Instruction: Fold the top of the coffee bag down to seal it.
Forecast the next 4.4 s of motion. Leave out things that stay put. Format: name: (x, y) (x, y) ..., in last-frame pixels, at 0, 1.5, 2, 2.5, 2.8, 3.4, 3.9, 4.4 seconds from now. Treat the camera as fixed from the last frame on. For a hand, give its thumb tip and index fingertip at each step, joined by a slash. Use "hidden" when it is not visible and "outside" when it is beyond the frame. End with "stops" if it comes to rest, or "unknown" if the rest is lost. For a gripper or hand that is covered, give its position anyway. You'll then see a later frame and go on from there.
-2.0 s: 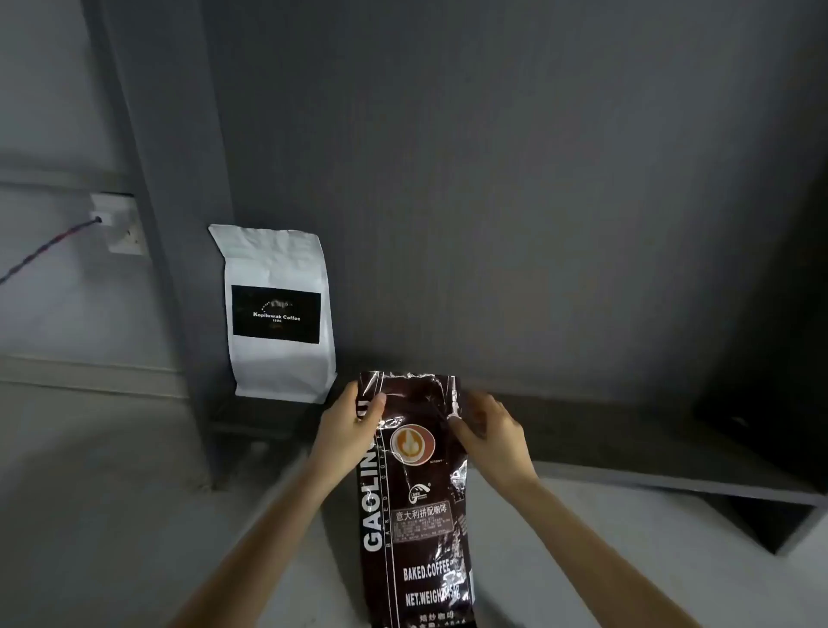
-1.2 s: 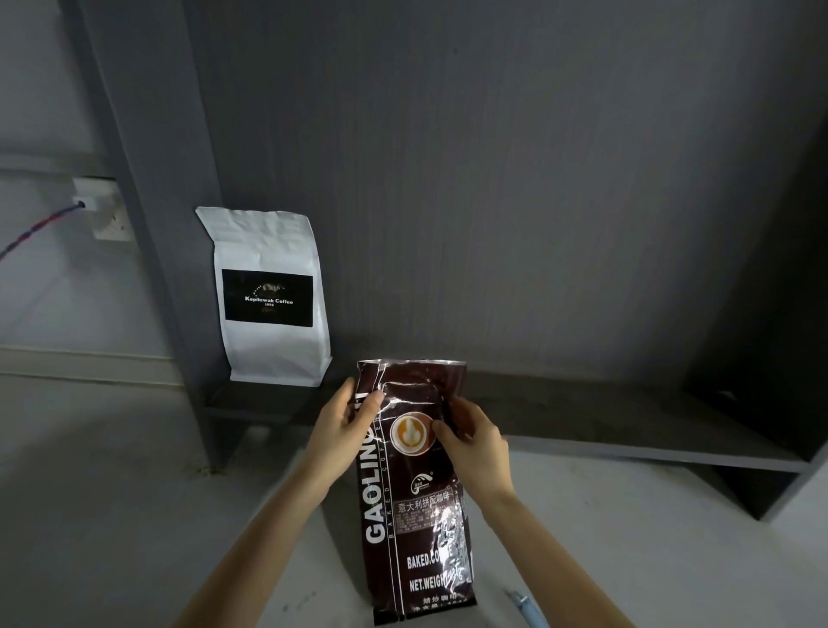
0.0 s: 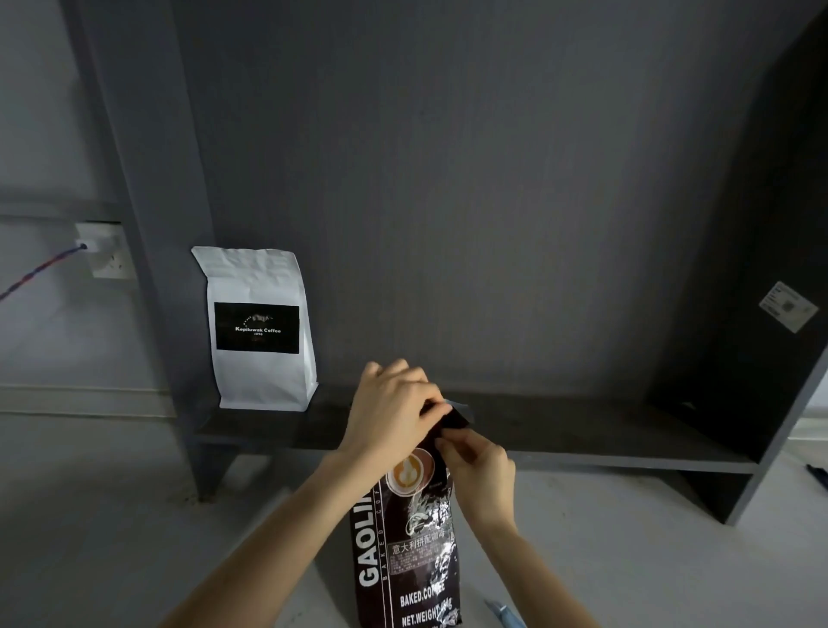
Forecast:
dark brown coffee bag: (408, 524) (419, 510) (412, 501) (410, 497) (412, 500) (408, 530) stops
left hand: (452, 400)/(440, 398) (384, 421)/(367, 441) (381, 418)/(374, 406) (379, 450)/(384, 435) (375, 456)/(382, 444) (363, 450)/(385, 462) (377, 480)/(370, 430) (372, 490)/(376, 484)
right hand: (440, 439)/(434, 431) (458, 422)/(455, 428) (460, 424)/(469, 402) (452, 446)/(450, 429) (453, 456)/(453, 445) (469, 459)/(445, 461) (443, 482)/(444, 454) (443, 484)/(446, 484)

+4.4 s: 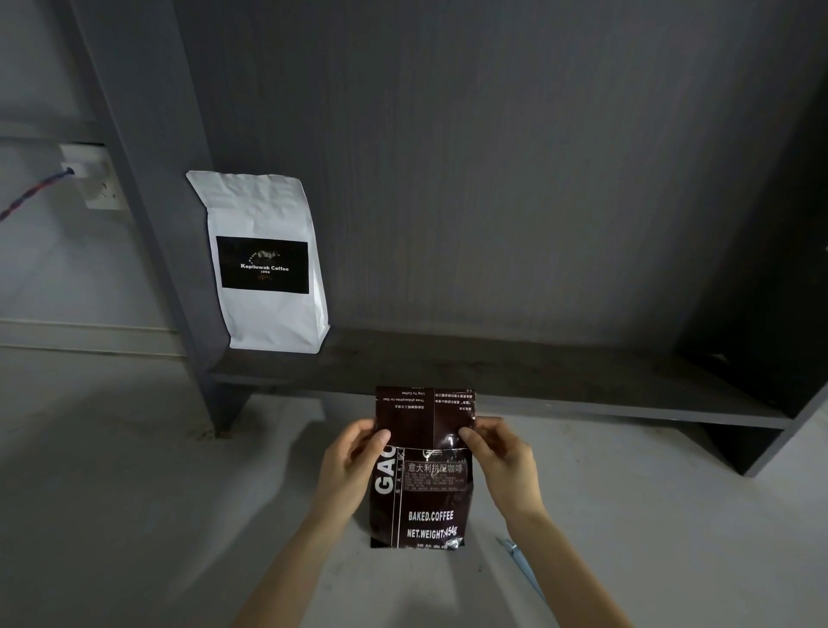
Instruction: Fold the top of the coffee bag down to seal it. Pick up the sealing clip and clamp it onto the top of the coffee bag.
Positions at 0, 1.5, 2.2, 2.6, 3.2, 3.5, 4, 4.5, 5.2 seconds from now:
dark brown coffee bag: (423, 467) (425, 430) stops
light blue sealing clip: (528, 571) (528, 571) (528, 571) (573, 596) (512, 560) (467, 546) (446, 527) (401, 484) (460, 294)
left hand: (387, 433)/(391, 428) (405, 387)/(398, 356) (518, 534)/(528, 498) (506, 547)/(520, 539) (453, 495)/(466, 490) (426, 477)/(433, 465) (413, 450)/(420, 449) (350, 392)/(361, 386) (372, 328)/(371, 320)
right hand: (461, 430)/(464, 431) (466, 385)/(468, 374) (528, 537)/(526, 510) (537, 570)/(526, 554) (479, 511)/(472, 492) (450, 505)/(450, 479) (442, 491)/(446, 477) (445, 479)/(442, 471) (506, 339)/(501, 333)

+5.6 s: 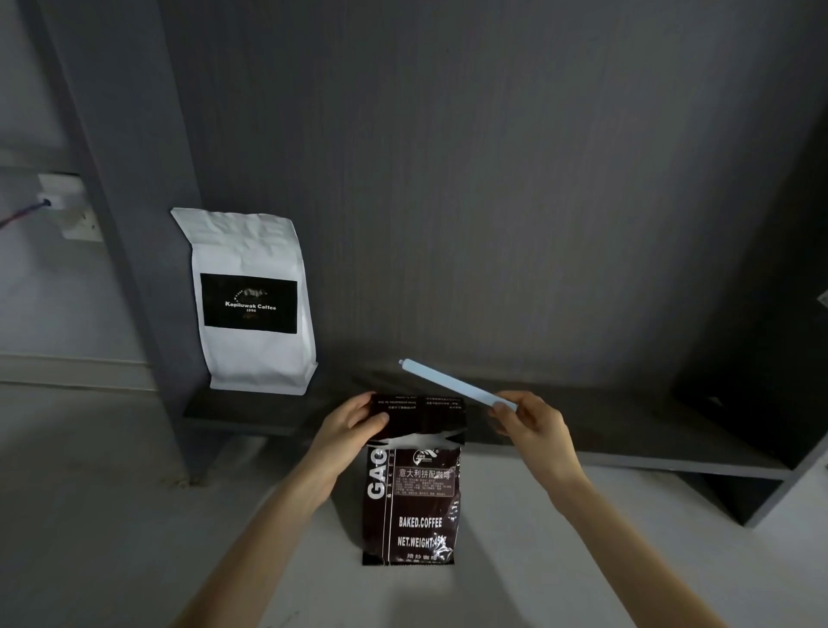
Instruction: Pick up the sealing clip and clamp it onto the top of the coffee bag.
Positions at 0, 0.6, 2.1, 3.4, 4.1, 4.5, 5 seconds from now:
dark brown coffee bag: (413, 480) (418, 497) (418, 511) (422, 515) (416, 491) (420, 497) (392, 402)
light blue sealing clip: (458, 386) (433, 430) (414, 448) (418, 455) (408, 424) (412, 435) (382, 329)
left hand: (389, 414)/(379, 389) (390, 446)/(388, 417) (390, 458)/(388, 443) (380, 452)/(380, 449) (376, 516)/(375, 483) (373, 522)/(381, 506) (347, 418)/(343, 394)
right hand: (493, 404)/(489, 398) (479, 435)/(481, 420) (463, 453)/(464, 439) (468, 456)/(470, 441) (465, 520)/(457, 495) (467, 514)/(462, 512) (445, 404)/(442, 404)

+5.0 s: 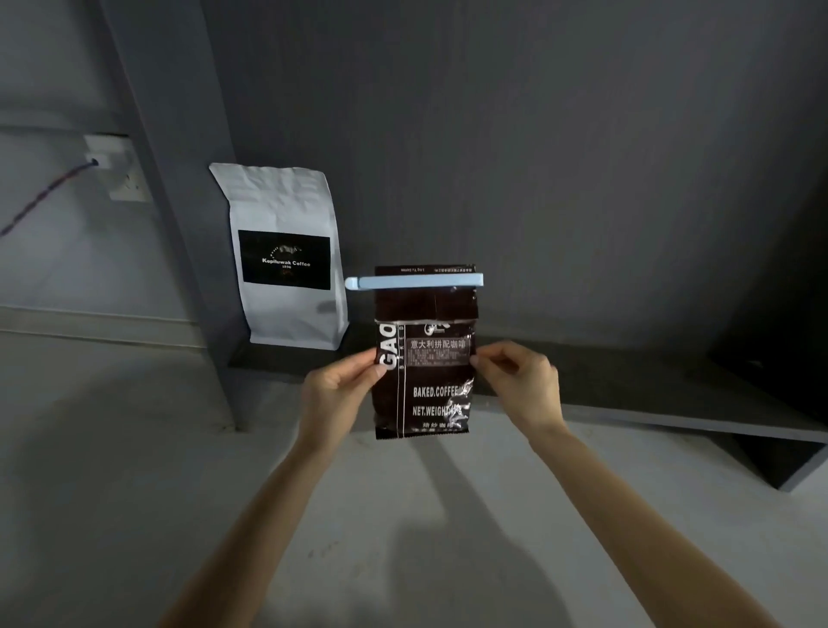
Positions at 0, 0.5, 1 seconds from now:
dark brown coffee bag: (424, 352) (393, 275) (389, 287)
light blue sealing clip: (415, 281) (387, 213) (386, 233)
left hand: (381, 368)/(377, 346) (352, 290)/(343, 275) (349, 300)/(344, 287)
right hand: (475, 357)/(473, 358) (438, 287)/(435, 287) (430, 299)/(429, 302)

